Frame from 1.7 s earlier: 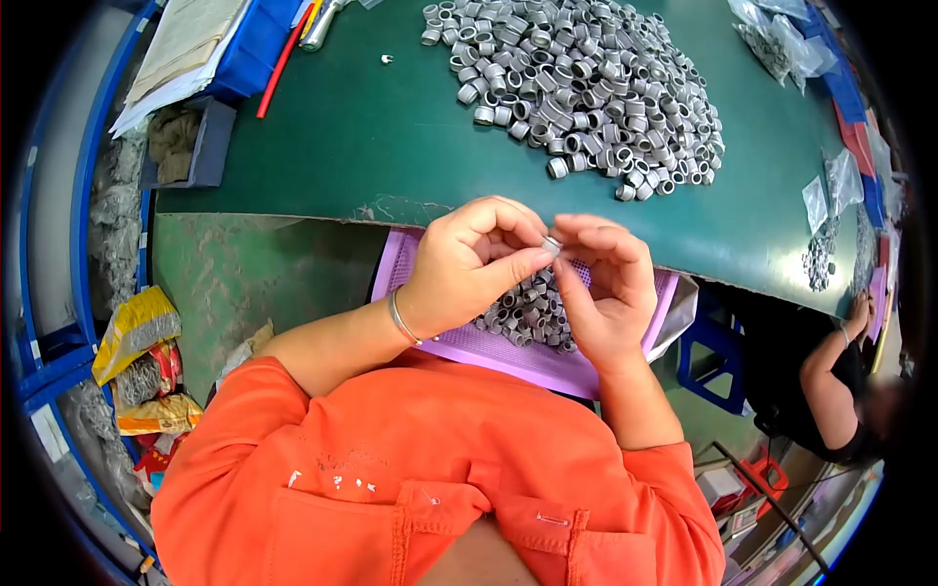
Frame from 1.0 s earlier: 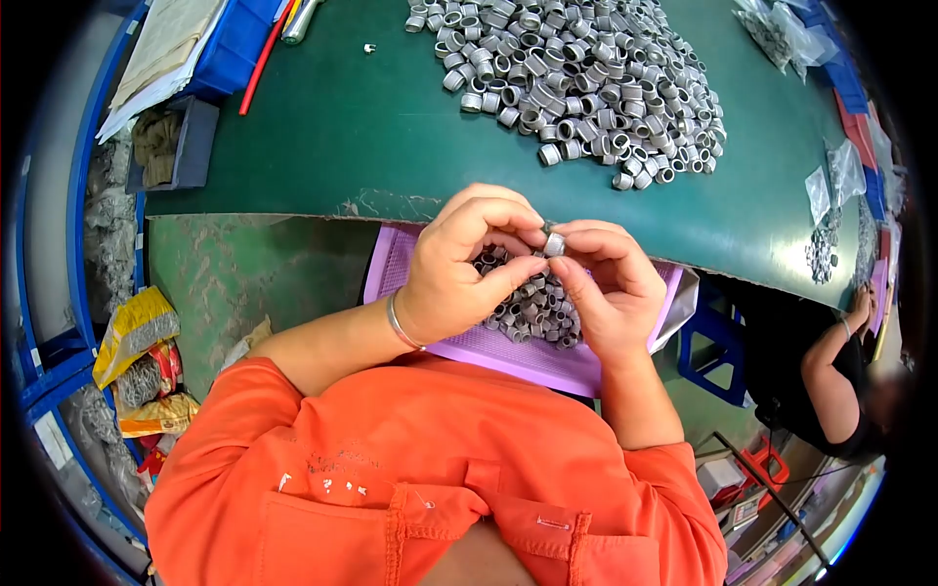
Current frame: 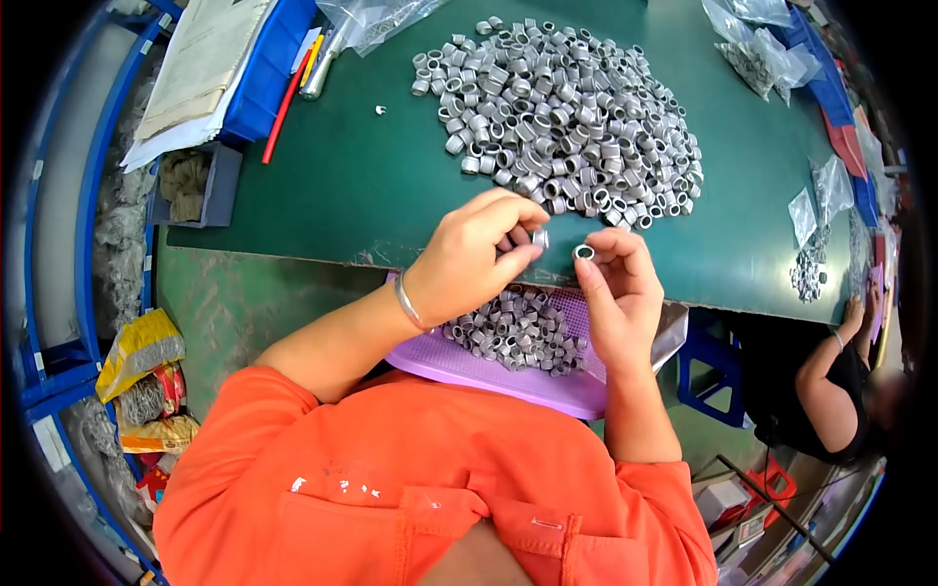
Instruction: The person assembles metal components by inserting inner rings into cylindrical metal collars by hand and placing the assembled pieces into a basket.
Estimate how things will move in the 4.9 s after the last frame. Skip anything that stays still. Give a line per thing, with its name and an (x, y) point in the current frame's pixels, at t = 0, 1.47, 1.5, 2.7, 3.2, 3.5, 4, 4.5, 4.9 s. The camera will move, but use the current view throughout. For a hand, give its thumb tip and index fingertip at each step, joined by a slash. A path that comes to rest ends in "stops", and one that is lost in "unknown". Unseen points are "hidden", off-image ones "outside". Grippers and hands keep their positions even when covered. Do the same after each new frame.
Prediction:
metal collar: (585, 253) (590, 164) (597, 147) hidden hidden hidden hidden hidden hidden
left hand: (531, 249)/(536, 228) (487, 209)/(492, 176) (485, 205)/(491, 172) (512, 231)/(509, 194) (529, 232)/(523, 208) (514, 227)/(516, 206) (504, 222)/(504, 190) (505, 221)/(503, 200) (509, 216)/(509, 199)
right hand: (581, 259)/(589, 242) (593, 164)/(590, 145) (600, 147)/(598, 129) (591, 230)/(599, 210) (594, 148)/(594, 133) (590, 148)/(589, 130) (528, 137)/(530, 124) outside (753, 29)/(749, 18)

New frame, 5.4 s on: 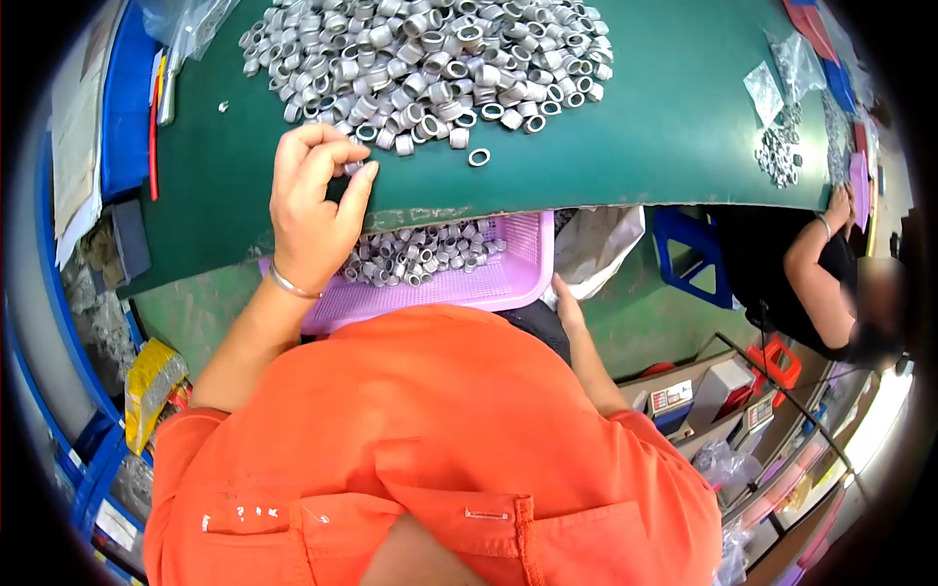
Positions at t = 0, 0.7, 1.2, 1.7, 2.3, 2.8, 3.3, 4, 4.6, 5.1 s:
purple plastic basket: (418, 268) (418, 268) (403, 266) (369, 283) (388, 285) (383, 268) (385, 275) (400, 268) (417, 270) (408, 274)
metal collar: (353, 167) (343, 169) (298, 189) (298, 189) (298, 189) (298, 189) (298, 189) (298, 189) (298, 189) (339, 181)
metal collar: (479, 157) (479, 157) (479, 157) (479, 157) (479, 157) (479, 157) (479, 157) (479, 157) (479, 157) (455, 160)
left hand: (364, 169)/(359, 153) (355, 167)/(347, 156) (282, 241)/(266, 223) (242, 287)/(228, 288) (295, 308)/(287, 281) (294, 308)/(274, 279) (280, 285)/(281, 266) (302, 322)/(293, 283) (306, 316)/(289, 266) (351, 193)/(340, 163)
right hand: (560, 271)/(545, 275) (597, 301)/(594, 306) (538, 252)/(550, 233) (573, 339)/(567, 343) (500, 300)/(492, 299) (510, 289)/(503, 288) (512, 278)/(506, 278) (499, 254)/(490, 254) (485, 186)/(490, 157) (452, 168)/(453, 133)

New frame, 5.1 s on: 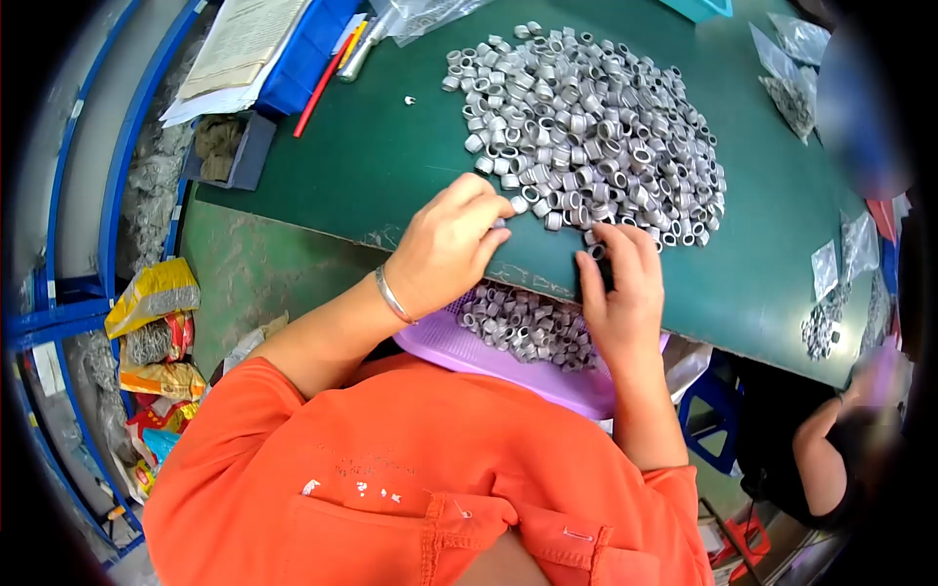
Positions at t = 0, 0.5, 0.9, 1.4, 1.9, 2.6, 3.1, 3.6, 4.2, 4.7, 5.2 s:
metal collar: (595, 252) (576, 253) (561, 259) (557, 288) (546, 287) hidden hidden hidden hidden hidden hidden
metal collar: hidden (568, 242) (568, 242) (568, 242) (568, 242) (577, 251) (527, 292) hidden hidden hidden hidden
metal collar: (519, 205) (519, 205) (519, 205) (519, 205) (519, 205) (519, 205) (519, 205) (509, 241) (514, 254) (510, 250) hidden
metal collar: (554, 221) (554, 221) (554, 221) (554, 221) (554, 221) (554, 221) (554, 221) (552, 252) (557, 271) (567, 273) hidden
left hand: (504, 237)/(512, 208) (518, 261)/(523, 210) (514, 263)/(516, 224) (536, 291)/(543, 272) (529, 295)/(539, 254) (511, 262)/(524, 242) (512, 301)/(520, 292) (510, 252)/(523, 230) (513, 271)/(526, 244) (500, 233)/(530, 236) (517, 251)/(519, 227)
right hand: (590, 257)/(606, 229) (569, 257)/(578, 240) (567, 270)/(587, 255) (570, 292)/(564, 276) (573, 291)/(577, 272) (588, 261)/(593, 242) (564, 302)/(561, 294) (566, 265)/(563, 245) (564, 283)/(561, 253) (587, 280)/(569, 253) (691, 424)/(690, 435)

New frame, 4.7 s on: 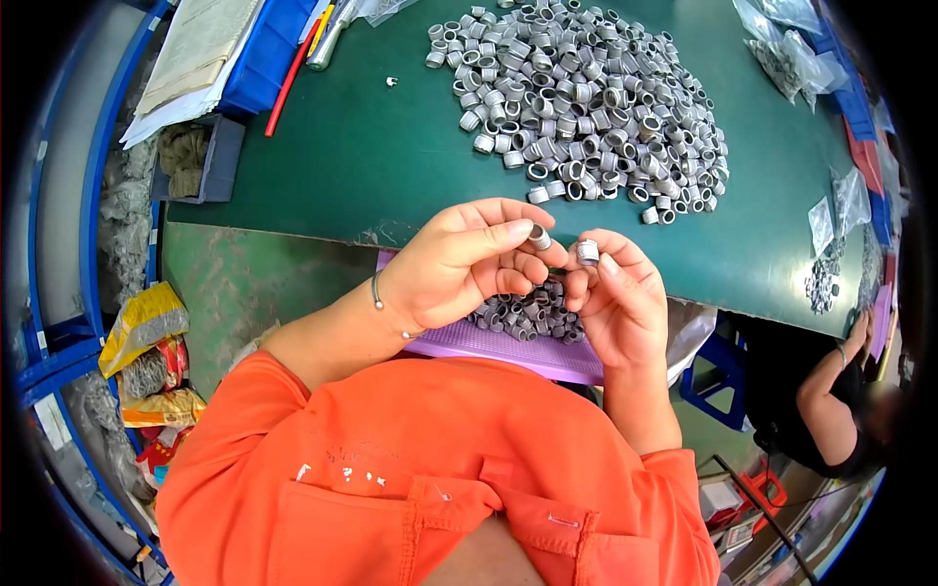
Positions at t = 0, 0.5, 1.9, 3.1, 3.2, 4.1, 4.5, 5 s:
metal collar: (538, 195) (538, 195) (540, 211) outside outside hidden hidden hidden
metal collar: hidden hidden hidden (613, 215) (615, 214) (608, 241) (586, 263) hidden
left hand: (513, 217)/(545, 217) (531, 234)/(532, 208) (529, 219)/(527, 169) outside outside (561, 248)/(580, 209) (549, 270)/(560, 245) (550, 211)/(559, 187)
right hand: (611, 259)/(589, 232) (750, 406)/(748, 416) (572, 188)/(581, 163) (610, 224)/(620, 197) (607, 224)/(619, 198) (618, 254)/(611, 229) (606, 271)/(607, 246) (583, 217)/(590, 205)

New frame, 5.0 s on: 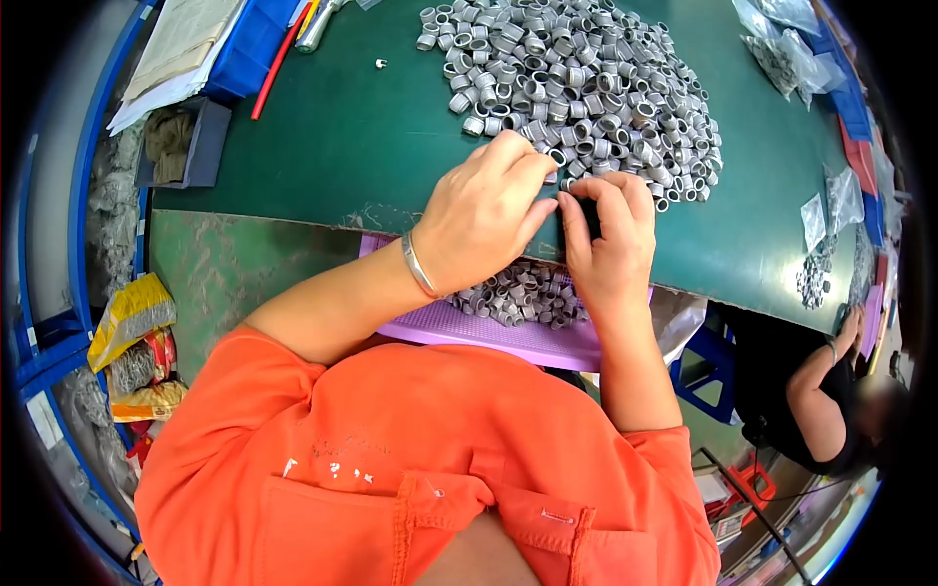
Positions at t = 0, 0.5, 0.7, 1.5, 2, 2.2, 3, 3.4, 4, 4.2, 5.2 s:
metal collar: (550, 176) (545, 237) (542, 234) (538, 229) (511, 264) (507, 256) (489, 225) (472, 221) (526, 207) (522, 204) hidden
metal collar: (567, 185) (581, 237) (584, 235) (570, 234) (550, 251) (511, 255) (526, 214) (520, 212) hidden hidden hidden
left hand: (541, 194)/(551, 169) (528, 242)/(542, 221) (523, 234)/(536, 213) (531, 244)/(531, 203) (485, 264)/(515, 242) (502, 277)/(516, 236) (536, 250)/(529, 195) (514, 229)/(511, 196) (514, 212)/(518, 196) (504, 190)/(521, 190) unknown
right hand: (575, 201)/(582, 189) (594, 246)/(588, 224) (596, 242)/(591, 222) (590, 240)/(576, 219) (563, 265)/(564, 233) (540, 261)/(541, 248) (550, 222)/(549, 215) (537, 224)/(535, 205) (586, 202)/(583, 175) (576, 206)/(575, 178) (563, 204)/(572, 177)

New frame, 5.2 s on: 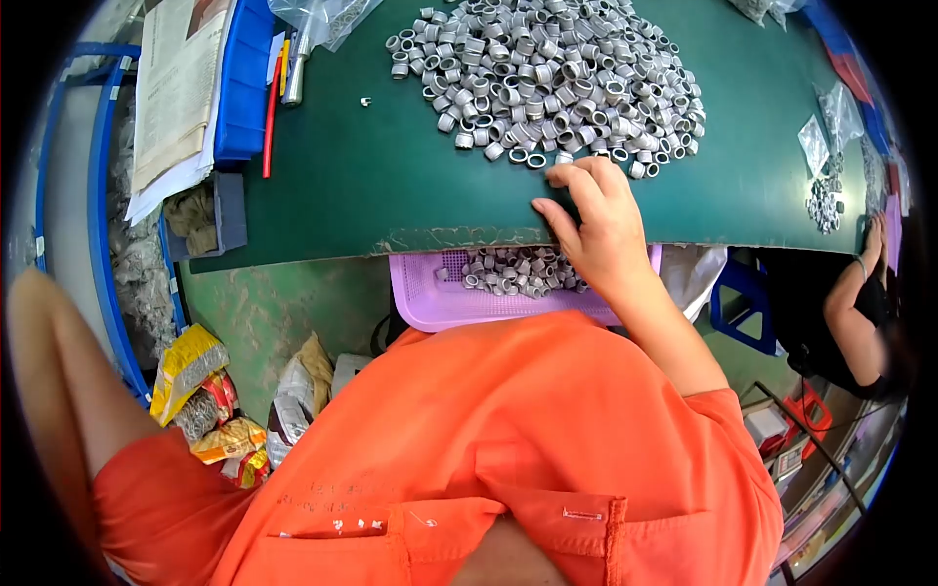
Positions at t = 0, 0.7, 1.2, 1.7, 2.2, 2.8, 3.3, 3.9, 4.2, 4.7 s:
metal collar: (564, 158) (564, 158) (559, 173) (548, 237) hidden hidden hidden hidden hidden hidden
metal collar: (536, 160) (536, 160) (536, 160) (536, 160) (531, 181) (547, 210) (542, 213) hidden hidden hidden
metal collar: (517, 154) (517, 154) (517, 154) (517, 154) (517, 154) (517, 154) (517, 154) (515, 155) (516, 179) (504, 182)
right hand: (558, 195)/(559, 171) (573, 235)/(565, 222) (564, 181)/(570, 166) (565, 230)/(559, 220) (535, 188)/(538, 167) (556, 213)/(542, 193) (549, 220)/(539, 193) (518, 168)/(524, 156) (518, 189)/(533, 170) (532, 149)/(527, 127)

